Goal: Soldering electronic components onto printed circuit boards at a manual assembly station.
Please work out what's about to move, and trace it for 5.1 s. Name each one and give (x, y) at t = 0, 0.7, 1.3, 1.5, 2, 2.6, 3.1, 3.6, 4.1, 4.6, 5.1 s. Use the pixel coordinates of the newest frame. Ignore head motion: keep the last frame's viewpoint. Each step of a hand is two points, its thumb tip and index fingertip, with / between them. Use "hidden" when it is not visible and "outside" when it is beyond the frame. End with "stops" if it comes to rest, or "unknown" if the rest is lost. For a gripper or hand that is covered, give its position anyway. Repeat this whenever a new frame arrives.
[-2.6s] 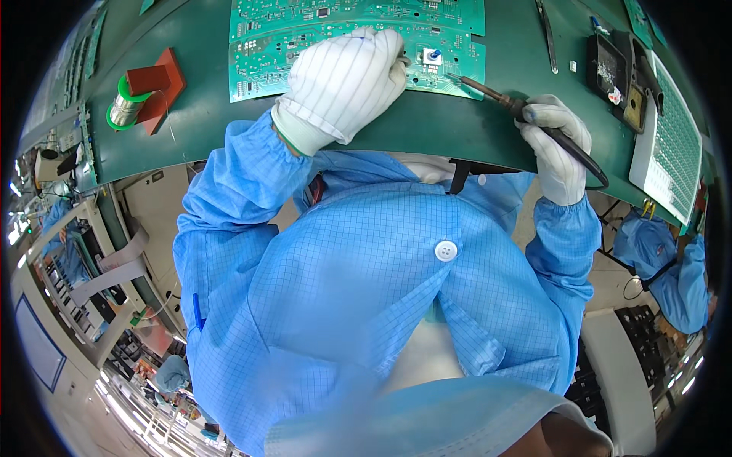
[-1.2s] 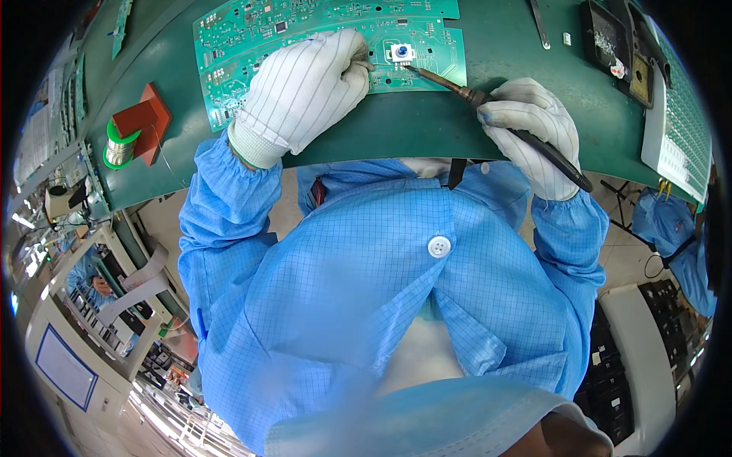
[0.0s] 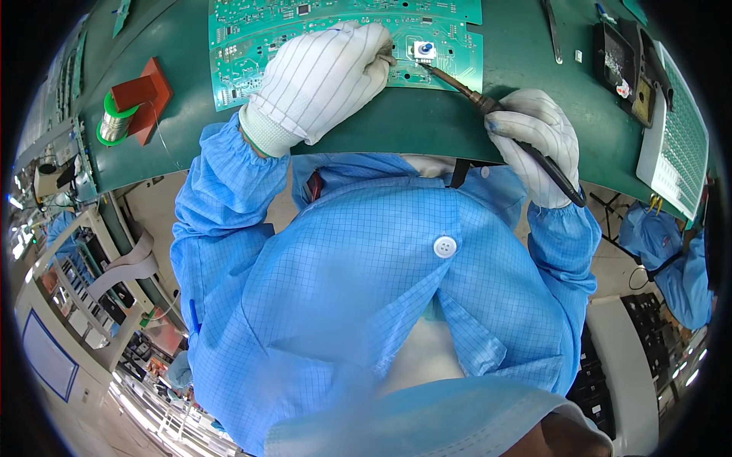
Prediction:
soldering iron: (492, 109) (485, 110) (483, 110) (486, 110) (639, 126) (600, 93) (601, 88) (576, 89) (592, 91) (599, 95) (597, 95)
solder wire strand: (399, 59) (397, 60) (405, 61) (406, 61) (179, 144) (268, 143) (262, 115) (274, 110) (274, 111) (267, 123) (268, 119)
green circuit board: (345, 37) (345, 37) (345, 37) (345, 37) (429, 37) (427, 38) (427, 38) (428, 38) (425, 45) (417, 54) (420, 51)
left hand: (376, 58)/(374, 48) (376, 60)/(373, 48) (386, 62)/(386, 48) (386, 60)/(386, 48) (478, 84)/(476, 72) outside outside outside (308, 4)/outside (291, 9)/(274, 3) (290, 12)/(274, 4)
right hand: (488, 136)/(486, 116) (484, 142)/(478, 121) (484, 141)/(478, 120) (490, 139)/(487, 119) (631, 125)/(641, 121) (591, 98)/(601, 87) (596, 101)/(605, 89) (577, 107)/(589, 96) (595, 113)/(606, 101) stops

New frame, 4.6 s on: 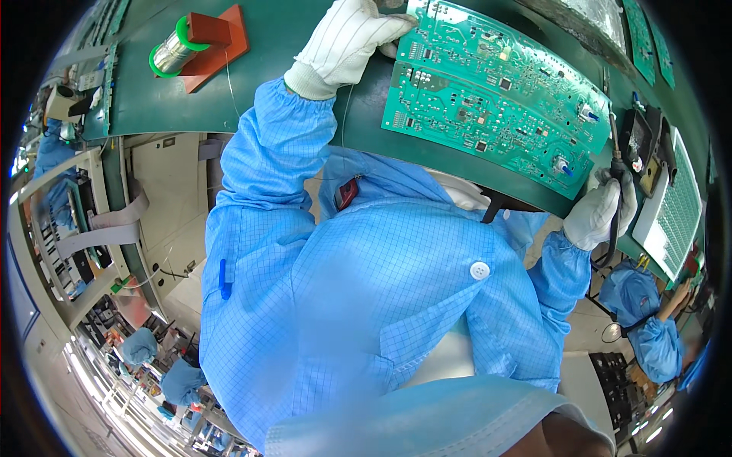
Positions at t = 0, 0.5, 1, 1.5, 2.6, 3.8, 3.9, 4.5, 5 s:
soldering iron: (618, 167) (617, 166) (629, 175) (671, 184) (665, 151) stops
solder wire strand: (345, 114) (347, 110) outside outside (229, 113) (395, 45) (399, 43) (418, 27) (390, 9)
green circuit board: (499, 101) (502, 99) (501, 100) (507, 104) (500, 128) (491, 140) (492, 138) (528, 136) (533, 138)
left hand: (410, 20)/(393, 7) (406, 22)/(392, 7) (396, 22)/(390, 6) (391, 23)/(382, 9) (398, 80)/(373, 55) (394, 70)/(395, 44) (398, 71)/(395, 43) (435, 67)/(416, 45) (404, 44)/(397, 26)
right hand: (613, 185)/(625, 176) (611, 182)/(623, 174) (632, 198)/(636, 183) (675, 209)/(681, 202) (586, 164)/(594, 147) (578, 165)/(591, 148) (579, 166)/(591, 149) (603, 174)/(613, 156) (647, 258)/(664, 233)

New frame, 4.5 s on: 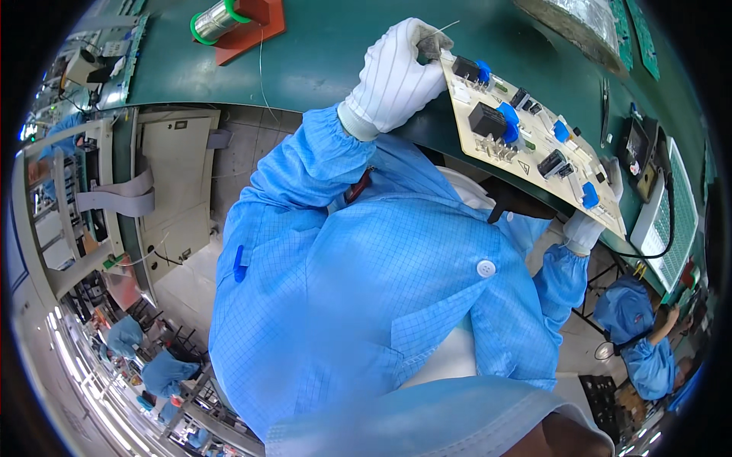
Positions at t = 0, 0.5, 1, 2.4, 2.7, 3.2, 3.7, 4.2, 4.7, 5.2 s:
solder wire strand: (446, 27) (425, 8) hidden (467, 19) (463, 15) outside (387, 10) hidden hidden hidden
green circuit board: (535, 137) (547, 133) (594, 129) outside outside outside outside stops
left hand: (458, 64)/(443, 43) (433, 40)/(428, 25) unknown
right hand: (603, 178)/(613, 164) (648, 243)/(661, 223) unknown

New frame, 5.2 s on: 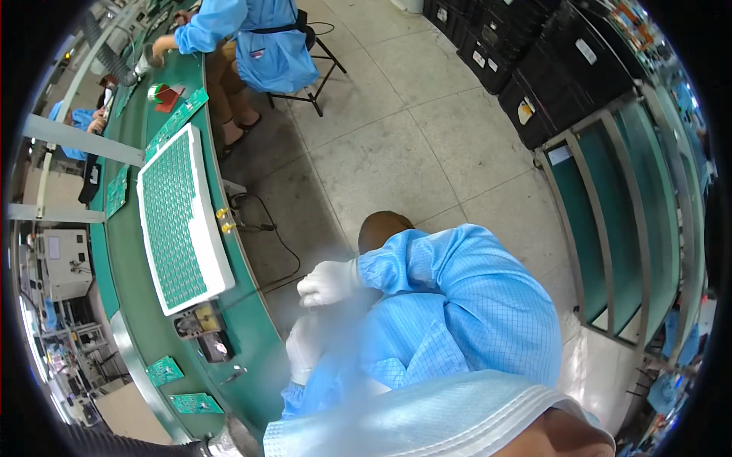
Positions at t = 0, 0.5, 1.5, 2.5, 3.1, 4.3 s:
left hand: (316, 325)/(316, 319) (304, 348)/(311, 354) unknown
right hand: (316, 302)/(314, 296) (368, 174)/(374, 169) (295, 209)/(302, 200) (388, 168)/(392, 168) (569, 77)/(570, 82) unknown

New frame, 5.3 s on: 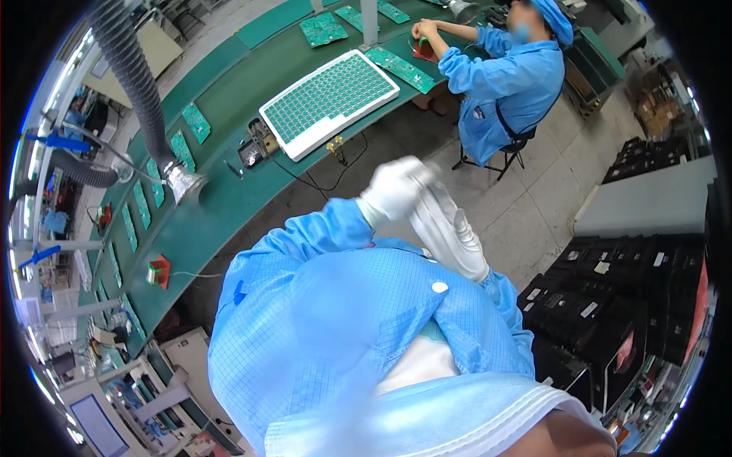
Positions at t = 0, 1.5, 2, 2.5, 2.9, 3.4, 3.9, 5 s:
white work glove: (440, 223) (322, 107) (320, 109) (322, 107) (349, 110) (364, 123) (380, 162) (391, 114)
left hand: (422, 163)/(419, 169) (301, 86)/(289, 83) (353, 127)/(343, 111) (339, 111)/(333, 110) (338, 103)/(336, 104) (356, 116)/(363, 116) (381, 159)/(384, 164) (396, 126)/(397, 120)

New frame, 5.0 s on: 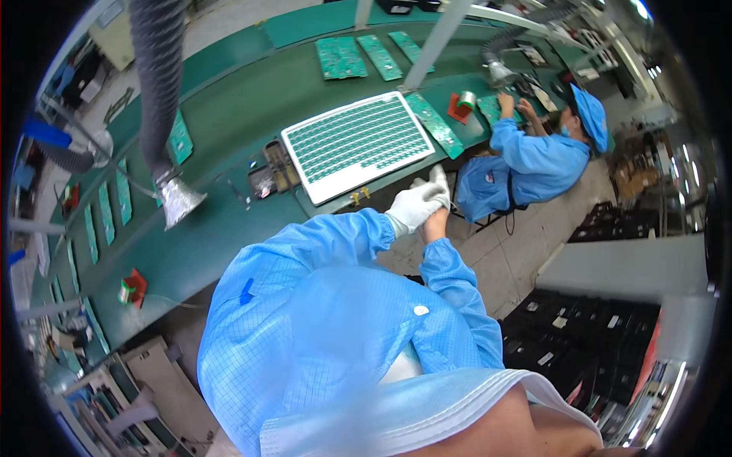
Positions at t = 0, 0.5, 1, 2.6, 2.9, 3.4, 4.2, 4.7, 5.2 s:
wide green circuit board panel: (341, 58) (341, 58) (341, 58) (329, 69) (309, 67) (239, 247) (207, 245) stops
left hand: (440, 204)/(439, 196) (371, 176)/(371, 153) (329, 149)/(325, 140) (296, 285)/(297, 297) (351, 335)/(351, 342) (304, 336)/(305, 340) (302, 339)/(299, 340) (194, 318)/(174, 299) (179, 304)/(177, 302)
right hand: (434, 179)/(431, 166) (348, 129)/(329, 126) (266, 113)/(247, 124) (359, 86)/(357, 76) (321, 80)/(320, 77) (266, 242)/(259, 236) (310, 252)/(309, 252) (295, 275)/(295, 273) (253, 298)/(255, 298)

